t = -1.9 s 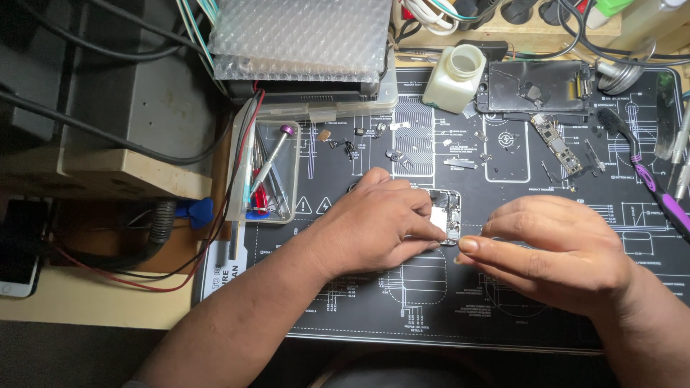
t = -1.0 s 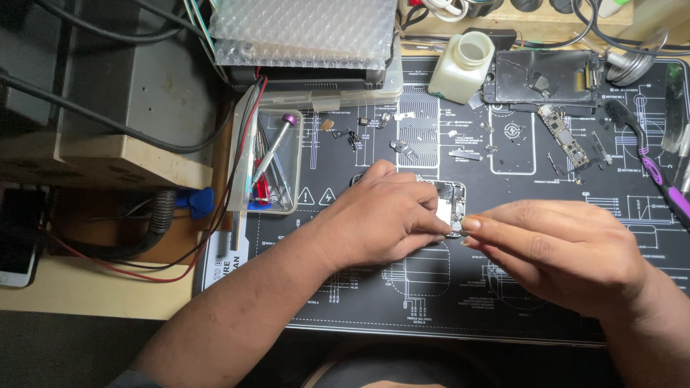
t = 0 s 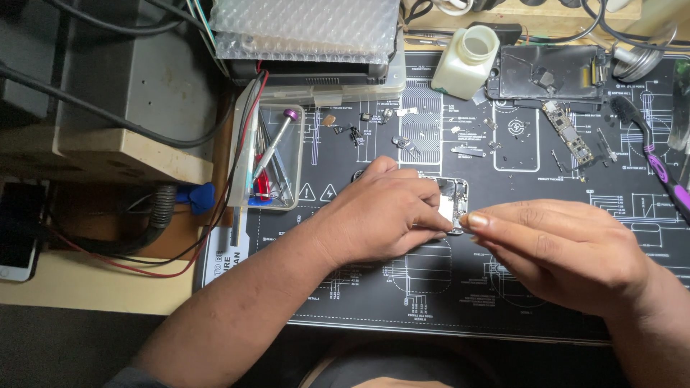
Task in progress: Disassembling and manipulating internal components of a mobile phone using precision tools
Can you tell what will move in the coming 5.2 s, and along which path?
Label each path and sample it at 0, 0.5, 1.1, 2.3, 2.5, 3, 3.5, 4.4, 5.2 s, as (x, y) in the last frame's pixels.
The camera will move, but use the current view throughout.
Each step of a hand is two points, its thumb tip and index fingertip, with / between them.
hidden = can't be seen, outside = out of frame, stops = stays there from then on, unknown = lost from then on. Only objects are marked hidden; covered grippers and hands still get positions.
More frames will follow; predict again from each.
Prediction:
gray precision screwdriver with black cap: (466, 230) (470, 227) (469, 230) (484, 227) (473, 229) (482, 230) (486, 227) (488, 223) (477, 224)
left hand: (441, 238)/(448, 235) (442, 238)/(448, 233) (441, 237)/(448, 234) (440, 238)/(448, 235) (440, 237)/(450, 231) (443, 239)/(451, 233) (442, 238)/(451, 234) (442, 239)/(451, 233) (433, 233)/(424, 235)
right hand: (486, 242)/(476, 220) (481, 239)/(481, 219) (482, 237)/(480, 224) (481, 258)/(501, 219) (474, 241)/(487, 222) (494, 244)/(496, 226) (472, 239)/(505, 221) (473, 234)/(506, 214) (485, 251)/(499, 210)

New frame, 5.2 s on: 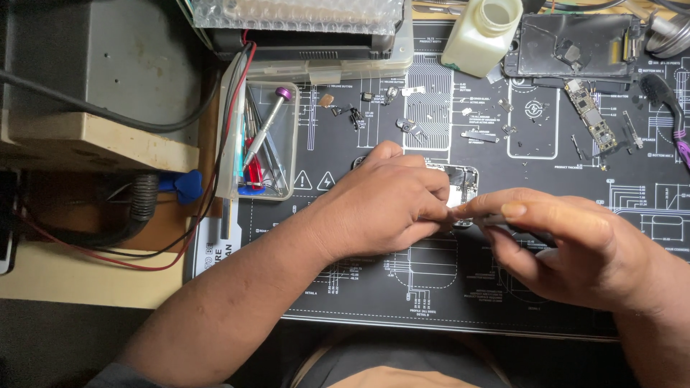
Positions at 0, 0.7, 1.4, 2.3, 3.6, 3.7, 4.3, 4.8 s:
gray precision screwdriver with black cap: (492, 220) (482, 220) hidden (475, 226) stops
left hand: (441, 226)/(431, 228) (449, 233)/(458, 226) stops
right hand: (498, 248)/(519, 206) (520, 231)/(534, 241) (515, 234)/(494, 233) (517, 236)/(529, 245) (524, 233)/(536, 239) (529, 237)/(534, 242) (524, 229)/(542, 249) (518, 234)/(536, 247)

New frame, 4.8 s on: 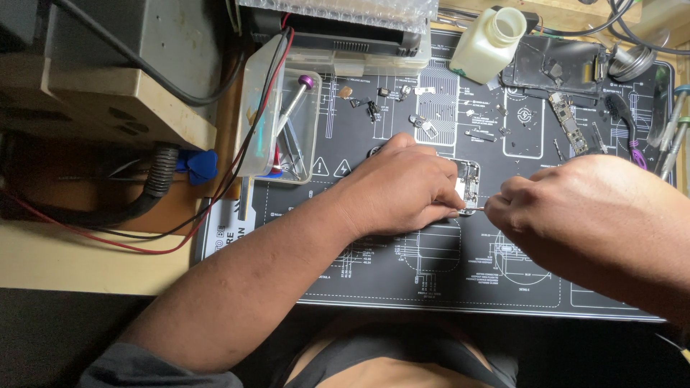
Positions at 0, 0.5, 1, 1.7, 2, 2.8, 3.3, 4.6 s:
gray precision screwdriver with black cap: (480, 208) (481, 208) (482, 209) (485, 209) (485, 208) hidden hidden (540, 197)
left hand: (459, 215)/(459, 216) (459, 215)/(451, 218) (459, 215)/(459, 216) (457, 215)/(460, 215) (458, 215)/(459, 215) (458, 213)/(458, 216) (455, 215)/(456, 217) (465, 199)/(464, 197)
right hand: (518, 218)/(533, 230) (522, 215)/(513, 216) (527, 217)/(532, 224) (529, 217)/(538, 227) (530, 217)/(538, 226) (519, 212)/(515, 216) (514, 218)/(505, 219) (547, 212)/(550, 202)

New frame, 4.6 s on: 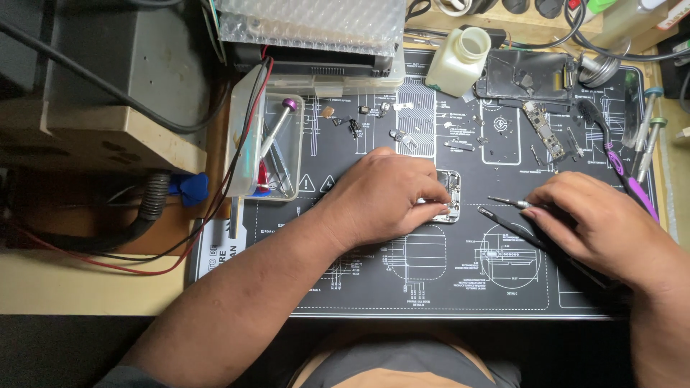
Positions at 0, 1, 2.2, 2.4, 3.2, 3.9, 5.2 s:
silver phone housing: (445, 194) (437, 202) (460, 199) (461, 200) (449, 192) stops
gray precision screwdriver with black cap: (522, 204) (530, 146) (536, 176) (536, 176) (507, 191) (501, 190) (487, 190)
left hand: (445, 209)/(446, 207) (452, 185)/(440, 183) (457, 188)/(446, 190) (458, 191)/(446, 191) (434, 227)/(434, 226) stops
right hand: (529, 218)/(532, 208) (497, 173)/(495, 155) (496, 189)/(487, 180) (497, 189)/(487, 180) (480, 209)/(470, 202) (475, 208)/(467, 201) (467, 216)/(518, 158)

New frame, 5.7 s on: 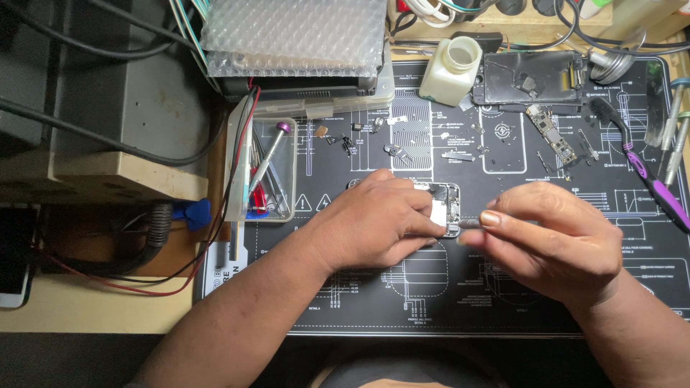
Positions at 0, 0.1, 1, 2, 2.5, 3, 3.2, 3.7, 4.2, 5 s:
silver phone housing: (439, 210) (438, 211) (436, 209) (410, 192) (410, 192) (410, 192) (410, 192) (438, 212) (422, 210) (420, 208)
gray precision screwdriver with black cap: (472, 222) (474, 220) (476, 213) (480, 211) (472, 209) (477, 206) (528, 178) (567, 184) (544, 211) (600, 142)
right hand: (468, 238)/(484, 221) (490, 227)/(482, 207) (476, 229)/(494, 184) (481, 213)/(492, 190) (479, 211)/(493, 179) (482, 226)/(492, 177) (519, 207)/(568, 130) (573, 199)/(561, 174) (544, 230)/(527, 211) (574, 174)/(571, 151)

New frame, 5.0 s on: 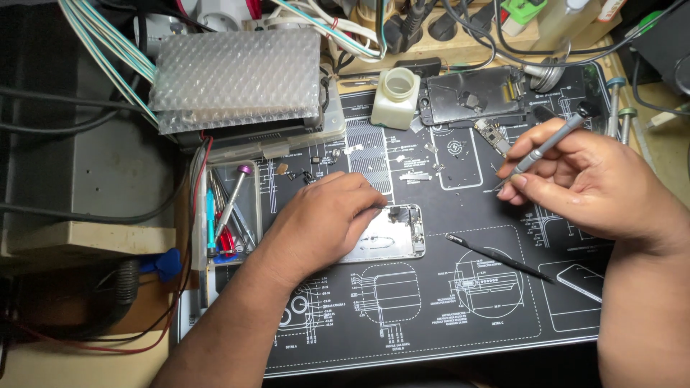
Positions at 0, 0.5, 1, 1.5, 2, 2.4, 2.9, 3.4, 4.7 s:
gray precision screwdriver with black cap: (539, 152) (526, 160) (529, 159) (520, 167) (519, 164) (522, 151) (507, 158) (545, 174) (489, 227)
black tweezers: (501, 259) (501, 259) (501, 259) (501, 259) (501, 259) (501, 259) (501, 259) (501, 259) (455, 273)
right hand: (522, 184)/(516, 162) (507, 190)/(508, 188) (508, 186)/(505, 177) (501, 193)/(494, 181) (500, 188)/(495, 178) (494, 173)/(489, 163) (484, 179)/(478, 166) (521, 196)/(527, 194) (483, 290)/(492, 273)

